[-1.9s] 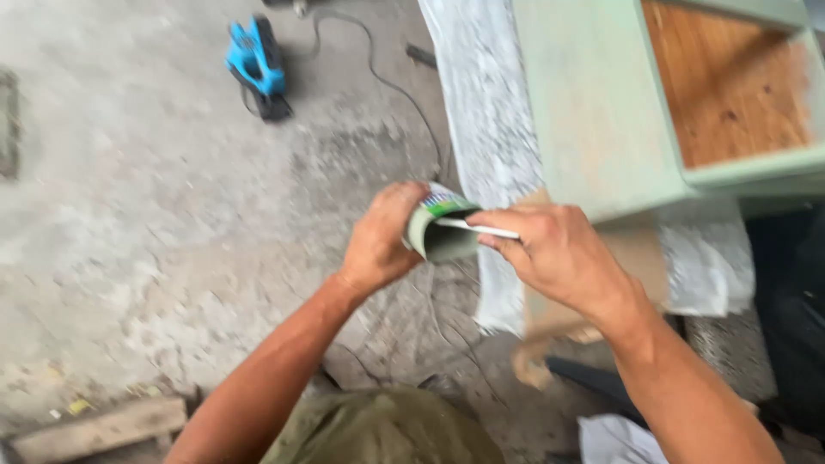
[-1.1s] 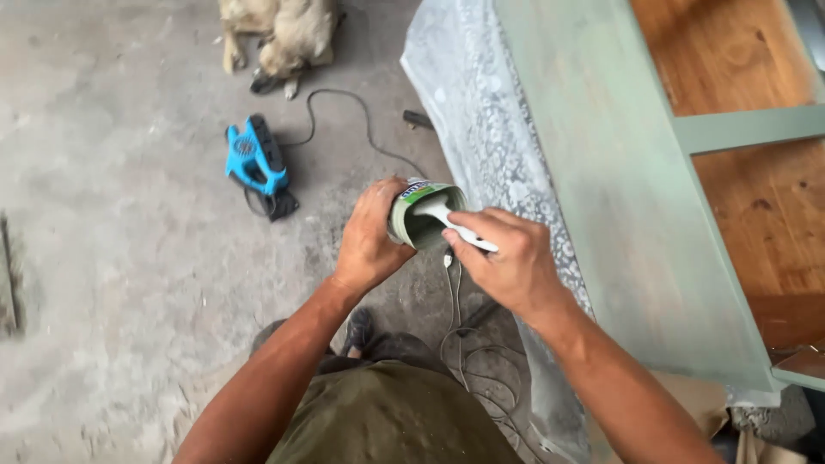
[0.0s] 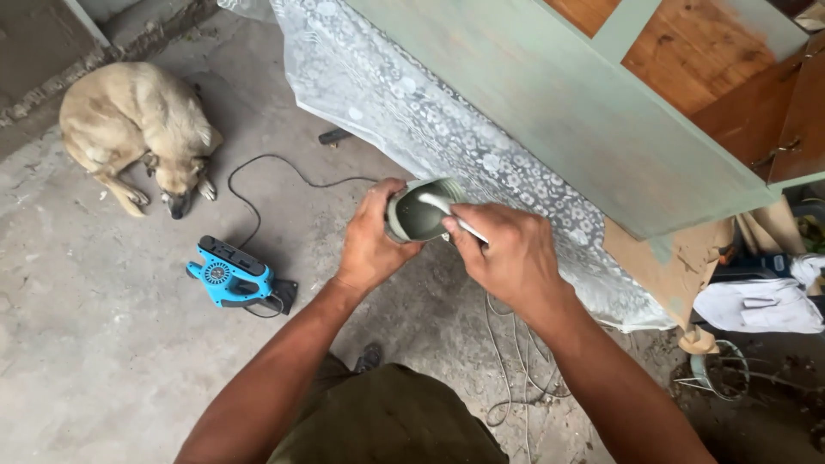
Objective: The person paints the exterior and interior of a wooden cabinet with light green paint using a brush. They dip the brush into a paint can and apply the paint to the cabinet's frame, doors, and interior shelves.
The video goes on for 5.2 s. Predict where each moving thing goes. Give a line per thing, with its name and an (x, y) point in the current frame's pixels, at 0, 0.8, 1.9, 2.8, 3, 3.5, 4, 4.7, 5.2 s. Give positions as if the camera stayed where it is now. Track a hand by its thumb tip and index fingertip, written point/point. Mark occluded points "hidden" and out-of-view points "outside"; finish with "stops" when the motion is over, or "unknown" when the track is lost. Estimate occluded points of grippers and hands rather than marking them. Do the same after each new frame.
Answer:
cut plastic paint container: (423, 210) (420, 176) (359, 71) outside outside outside outside outside outside
white-handled paintbrush: (446, 209) (437, 185) (378, 16) outside outside outside outside (495, 81) outside
left hand: (426, 237)/(403, 184) (418, 208)/(399, 154) (341, 98)/(336, 49) outside outside outside outside outside outside
right hand: (454, 222)/(449, 213) (449, 200)/(441, 189) (393, 32)/(381, 18) (385, 22)/(382, 14) (342, 15)/outside outside (402, 18)/(409, 23) (471, 93)/(499, 97) outside

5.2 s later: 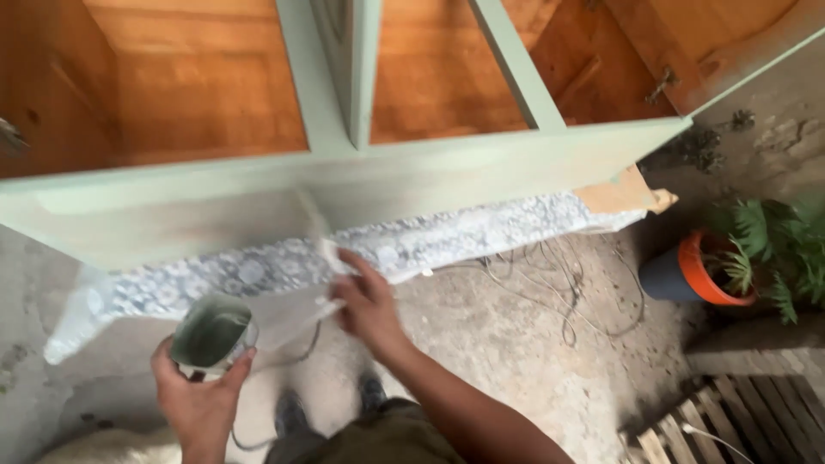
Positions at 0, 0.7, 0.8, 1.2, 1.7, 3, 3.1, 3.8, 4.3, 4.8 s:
cut plastic paint container: (213, 334) (201, 322) (200, 319) (194, 330) (132, 349) (228, 302) (229, 302) (181, 320) (110, 358) (38, 406)
white-handled paintbrush: (327, 247) (501, 176) (428, 206) (399, 210) (314, 215) (382, 224) (418, 231) (495, 202) (332, 234) (295, 244)
left hand: (248, 349)/(182, 335) (229, 344)/(167, 313) (234, 337)/(169, 312) (230, 347)/(162, 329) (177, 367)/(95, 347) (266, 316)/(194, 291) (268, 318)/(193, 293) (224, 335)/(147, 312) (155, 368)/(60, 354) (89, 412)/outside
right hand: (340, 280)/(337, 253) (520, 194)/(509, 187) (457, 256)/(446, 243) (408, 231)/(395, 225) (326, 245)/(316, 232) (389, 252)/(374, 247) (437, 254)/(430, 257) (483, 221)/(482, 205) (340, 262)/(326, 248) (300, 282)/(300, 288)

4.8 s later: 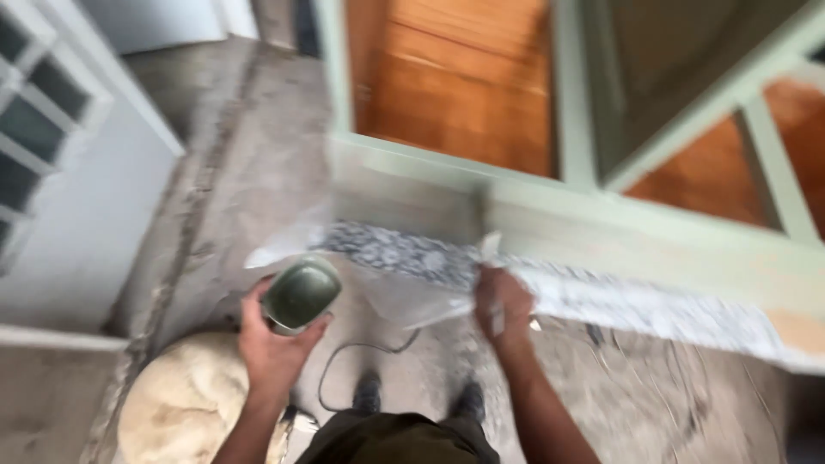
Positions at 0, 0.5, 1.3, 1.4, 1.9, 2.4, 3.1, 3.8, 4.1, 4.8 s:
cut plastic paint container: (300, 295) (254, 322) (265, 313) (264, 311) (249, 324) (233, 330) (229, 340) (221, 233) (244, 92) (248, 12)
white-handled paintbrush: (490, 247) (436, 219) (395, 203) (487, 228) (368, 202) (353, 230) (351, 243) (395, 208) (392, 261) (286, 223)
left hand: (328, 316)/(272, 280) (289, 340)/(221, 309) (299, 332)/(237, 297) (297, 330)/(237, 297) (284, 347)/(219, 314) (270, 346)/(201, 320) (263, 348)/(193, 338) (257, 248)/(186, 229) (259, 120)/(222, 75) (246, 46)/outside
right hand: (484, 282)/(476, 286) (439, 252)/(428, 244) (400, 240)/(388, 222) (487, 255)/(480, 240) (377, 232)/(361, 223) (367, 255)/(351, 249) (361, 263)/(352, 256) (408, 239)/(395, 228) (386, 278)/(392, 273) (279, 228)/(283, 229)

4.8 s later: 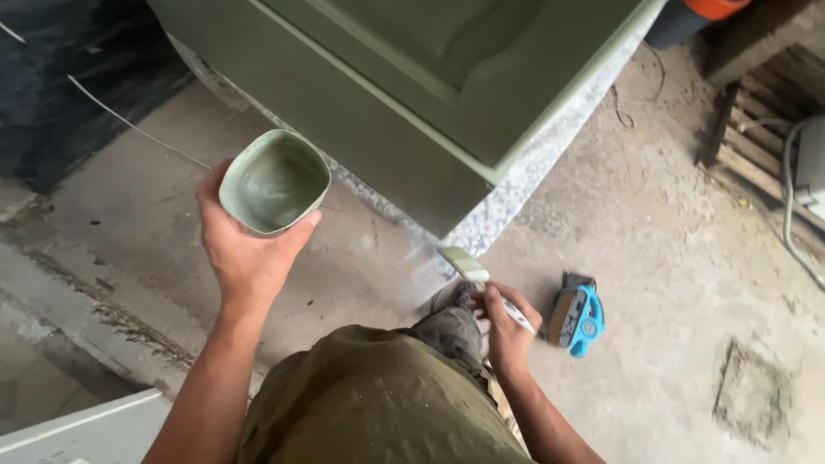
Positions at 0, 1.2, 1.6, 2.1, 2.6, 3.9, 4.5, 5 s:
cut plastic paint container: (275, 183) (268, 258) (311, 268) (318, 249) (312, 269) (385, 288) (618, 231) (775, 141)
white-handled paintbrush: (481, 280) (521, 263) (549, 252) (515, 252) (476, 283) (512, 282) (657, 131) (634, 88)
left hand: (317, 213)/(232, 164) (303, 286)/(238, 232) (345, 293)/(293, 232) (351, 277)/(305, 214) (344, 300)/(308, 231) (405, 324)/(383, 247) (613, 242)/(599, 200) (772, 156)/(754, 120)
right hand: (490, 288)/(482, 286) (542, 274)/(536, 273) (572, 269)/(566, 268) (525, 269)/(523, 265) (488, 305)/(486, 299) (527, 299)/(522, 292) (666, 159)/(677, 144) (654, 90)/(646, 86)

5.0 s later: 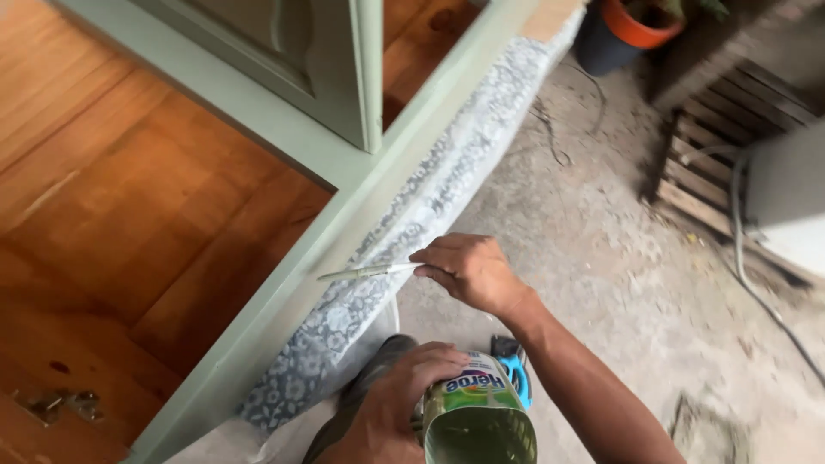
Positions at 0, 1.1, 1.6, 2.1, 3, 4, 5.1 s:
cut plastic paint container: (477, 412) (574, 130) (649, 65) (682, 51) (667, 22) outside outside
white-handled paintbrush: (393, 268) (563, 65) (603, 1) (506, 28) outside outside outside
left hand: (466, 441)/(463, 371) (585, 151)/(557, 99) (663, 80)/(622, 46) (691, 71)/(652, 32) (680, 39)/(641, 0) outside outside
right hand: (414, 272)/(412, 261) (592, 66)/(583, 69) (622, 3)/outside (522, 24)/(513, 20) outside outside outside

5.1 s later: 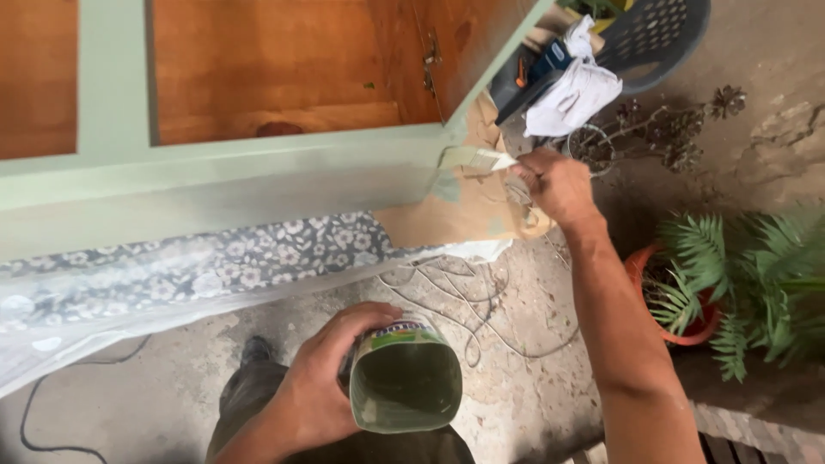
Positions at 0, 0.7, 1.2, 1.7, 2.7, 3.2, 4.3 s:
cut plastic paint container: (402, 374) (398, 380) (331, 388) (256, 390) (205, 393) (208, 394) (222, 383)
white-handled paintbrush: (499, 161) (514, 223) (429, 227) (433, 253) (391, 230) (346, 247) (419, 241)
left hand: (411, 410)/(397, 321) (406, 411)/(388, 327) (344, 420)/(325, 331) (261, 429)/(261, 329) (197, 378)/(227, 342) (188, 373)/(224, 341) (220, 380)/(245, 335)
right hand: (524, 165)/(513, 172) (524, 231)/(522, 235) (440, 244)/(429, 245) (424, 267)/(442, 258) (376, 237)/(391, 226) (338, 267)/(346, 248) (403, 261)/(412, 250)

